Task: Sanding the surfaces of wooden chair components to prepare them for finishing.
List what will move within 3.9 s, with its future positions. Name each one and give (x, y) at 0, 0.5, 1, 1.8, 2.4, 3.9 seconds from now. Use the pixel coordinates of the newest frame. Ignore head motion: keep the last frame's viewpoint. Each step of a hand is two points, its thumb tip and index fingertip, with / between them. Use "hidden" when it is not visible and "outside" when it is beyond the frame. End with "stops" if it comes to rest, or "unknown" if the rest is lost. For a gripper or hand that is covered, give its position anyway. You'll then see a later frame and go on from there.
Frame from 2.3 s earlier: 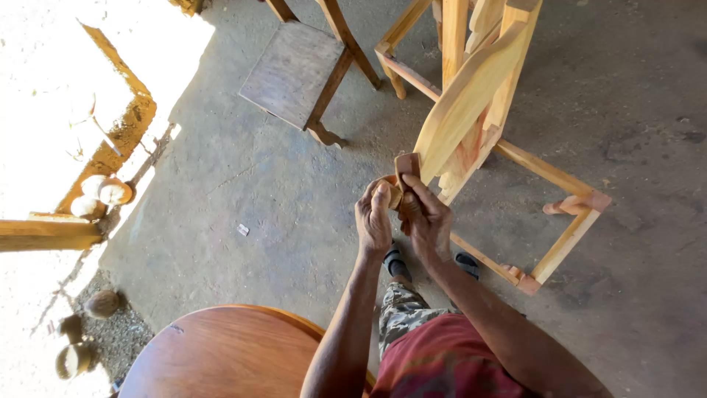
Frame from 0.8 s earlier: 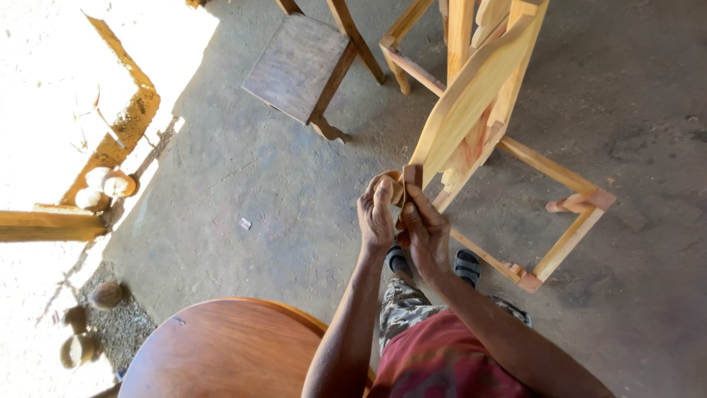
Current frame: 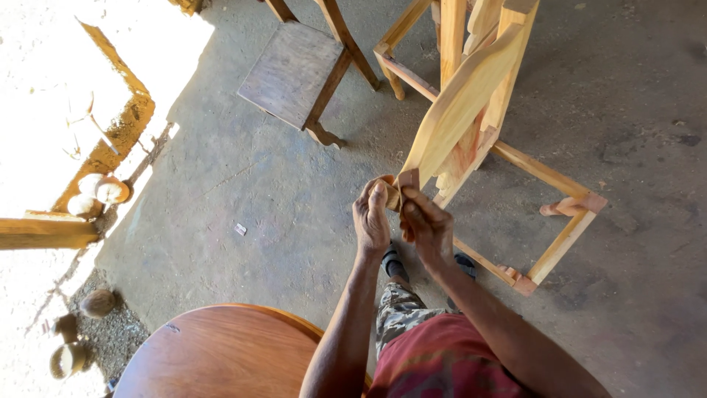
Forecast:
folded reddish-brown sandpaper: (408, 181) (399, 171) (396, 171) (391, 166) (399, 169) (400, 231)
right hand: (409, 205)/(407, 191) (412, 200)/(398, 181) (411, 189)/(400, 181) (410, 181)/(398, 174) (404, 190)/(397, 175) (404, 236)/(397, 236)

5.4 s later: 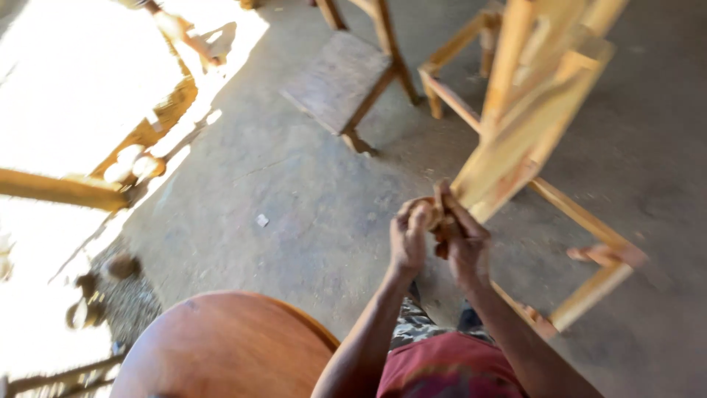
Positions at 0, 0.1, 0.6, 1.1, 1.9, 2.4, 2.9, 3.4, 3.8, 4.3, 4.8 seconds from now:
folded reddish-brown sandpaper: (440, 199) (447, 213) (457, 259) (404, 215) (343, 225) (309, 212) (308, 207) (313, 209) (316, 217) (310, 207) (315, 221)
left hand: (423, 210)/(432, 201) (426, 209)/(434, 200) (427, 232)/(440, 218) (373, 221)/(395, 206) (345, 219)/(355, 224) (302, 201)/(310, 206) (301, 207)/(307, 209) (300, 200)/(312, 212) (313, 221)/(312, 215) (299, 203)/(305, 199) (306, 221)/(308, 212)
right hand: (446, 222)/(448, 195) (449, 236)/(452, 208) (452, 275)/(460, 249) (387, 245)/(442, 247) (321, 223)/(337, 241) (295, 228)/(307, 229) (336, 228)/(346, 228) (342, 224)/(354, 223) (343, 229)/(350, 226) stops

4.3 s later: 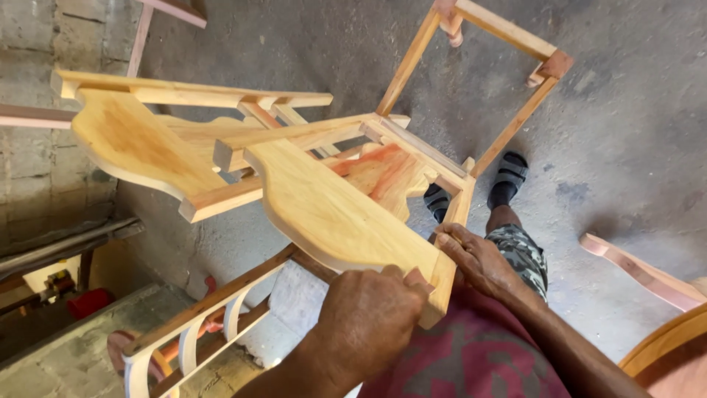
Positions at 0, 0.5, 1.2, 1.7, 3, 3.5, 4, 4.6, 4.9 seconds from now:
folded reddish-brown sandpaper: (418, 283) (438, 272) (433, 273) hidden hidden (428, 224) (404, 227) (466, 121) (481, 89)
left hand: (414, 301)/(407, 293) (441, 286)/(427, 285) (442, 287)/(425, 290) (447, 299)/(439, 301) (428, 303)/(424, 297) (424, 257)/(428, 229) (358, 185)/(348, 179) (397, 161)/(384, 158) (505, 157)/(462, 158)
right hand: (441, 236)/(438, 233) (444, 236)/(440, 229) (451, 233)/(444, 229) (451, 231)/(443, 232) (450, 229)/(446, 226) (447, 231)/(435, 217) (417, 227)/(418, 223) (479, 120)/(486, 127) (491, 82)/(505, 89)

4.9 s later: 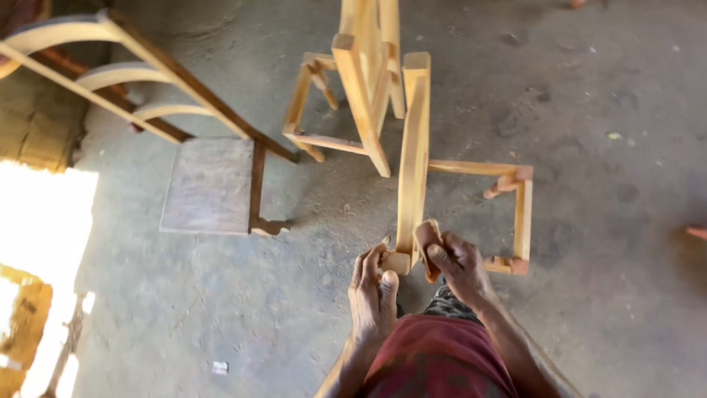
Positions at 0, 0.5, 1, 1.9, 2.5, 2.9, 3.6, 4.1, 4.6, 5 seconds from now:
left hand: (387, 265)/(382, 244) (411, 258)/(412, 248) (411, 257)/(413, 246) stops
right hand: (432, 245)/(432, 255) (429, 250)/(439, 258) (432, 253)/(442, 263) (438, 247)/(447, 241) (444, 268)/(445, 250) (445, 262)/(444, 255) (442, 257)/(442, 250) stops

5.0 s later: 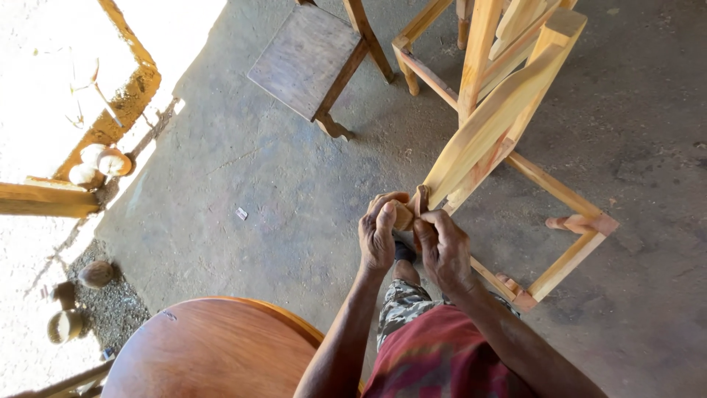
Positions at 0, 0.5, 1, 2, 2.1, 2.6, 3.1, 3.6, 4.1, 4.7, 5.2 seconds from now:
folded reddish-brown sandpaper: (421, 201) (417, 210) (417, 206) (418, 206) (423, 195) (421, 200) (422, 203) (420, 208) (420, 211) (402, 216) (411, 209)
right hand: (418, 222)/(420, 222) (419, 224)/(421, 222) (416, 222)/(418, 219) (415, 222)/(417, 220) (416, 221)/(419, 219) (414, 222)/(419, 219) (413, 223)/(418, 220) (411, 226)/(416, 225) (412, 225)/(416, 224) (402, 233)/(406, 231) (406, 237)/(419, 217)

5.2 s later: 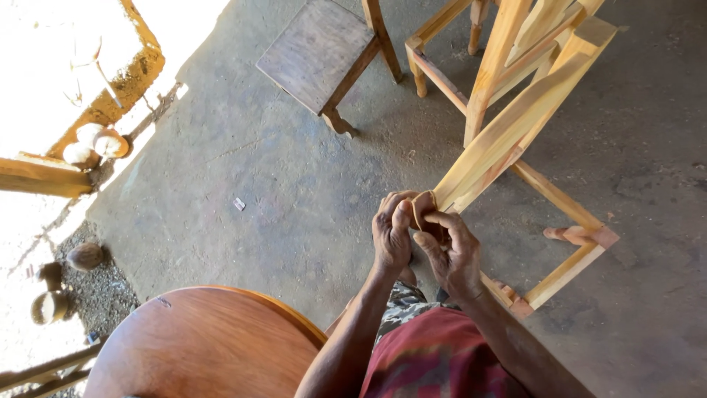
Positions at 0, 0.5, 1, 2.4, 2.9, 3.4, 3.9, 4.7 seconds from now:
folded reddish-brown sandpaper: (423, 208) (433, 206) (433, 198) (439, 199) (439, 198) (440, 196) (440, 197) (437, 207)
right hand: (417, 235)/(430, 217) (430, 226)/(432, 213) (432, 217)/(434, 208) (431, 224)/(433, 218) (431, 222)/(433, 218) (430, 222)/(432, 217) (429, 223)/(431, 218) (428, 228)/(431, 220)

